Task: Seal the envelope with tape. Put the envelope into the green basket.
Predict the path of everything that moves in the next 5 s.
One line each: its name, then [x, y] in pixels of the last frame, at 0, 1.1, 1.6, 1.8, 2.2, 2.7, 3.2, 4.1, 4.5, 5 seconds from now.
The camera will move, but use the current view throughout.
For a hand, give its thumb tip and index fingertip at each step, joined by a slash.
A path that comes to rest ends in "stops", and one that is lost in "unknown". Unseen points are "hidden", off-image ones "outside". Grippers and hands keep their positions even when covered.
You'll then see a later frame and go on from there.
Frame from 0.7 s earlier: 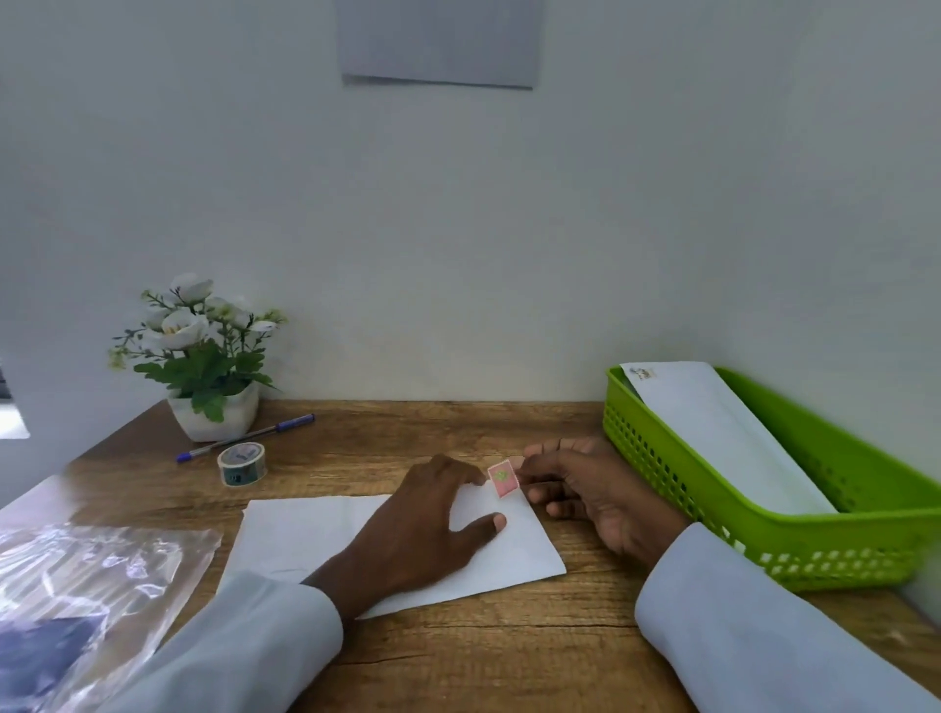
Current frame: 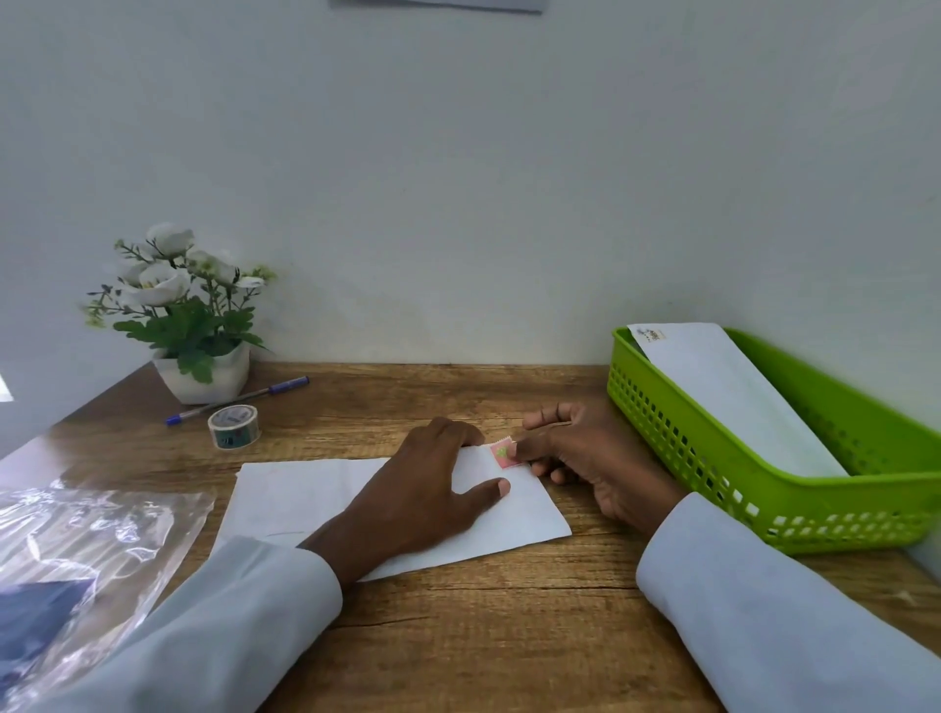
white envelope: [390, 512] [390, 512] [390, 512] [390, 512] [390, 512] [390, 512] [386, 501] [731, 230] [748, 335] [747, 410]
small red stamp sticker: [504, 451] [504, 453] [504, 457] [503, 457] [502, 458] [505, 456] [493, 440] [656, 69] [669, 226] [670, 333]
left hand: [505, 480]/[487, 432] [506, 481]/[497, 440] [507, 484]/[486, 438] [506, 485]/[485, 437] [511, 487]/[478, 438] [506, 487]/[460, 441] [459, 432]/[448, 447] [633, 164]/[623, 164] [672, 289]/[657, 285] [667, 376]/[652, 353]
right hand: [507, 456]/[523, 428] [491, 455]/[520, 424] [494, 436]/[525, 431] [486, 442]/[517, 434] [498, 467]/[512, 435] [514, 419]/[524, 425] [498, 401]/[515, 441] [738, 185]/[735, 214] [765, 303]/[771, 310] [781, 371]/[777, 357]

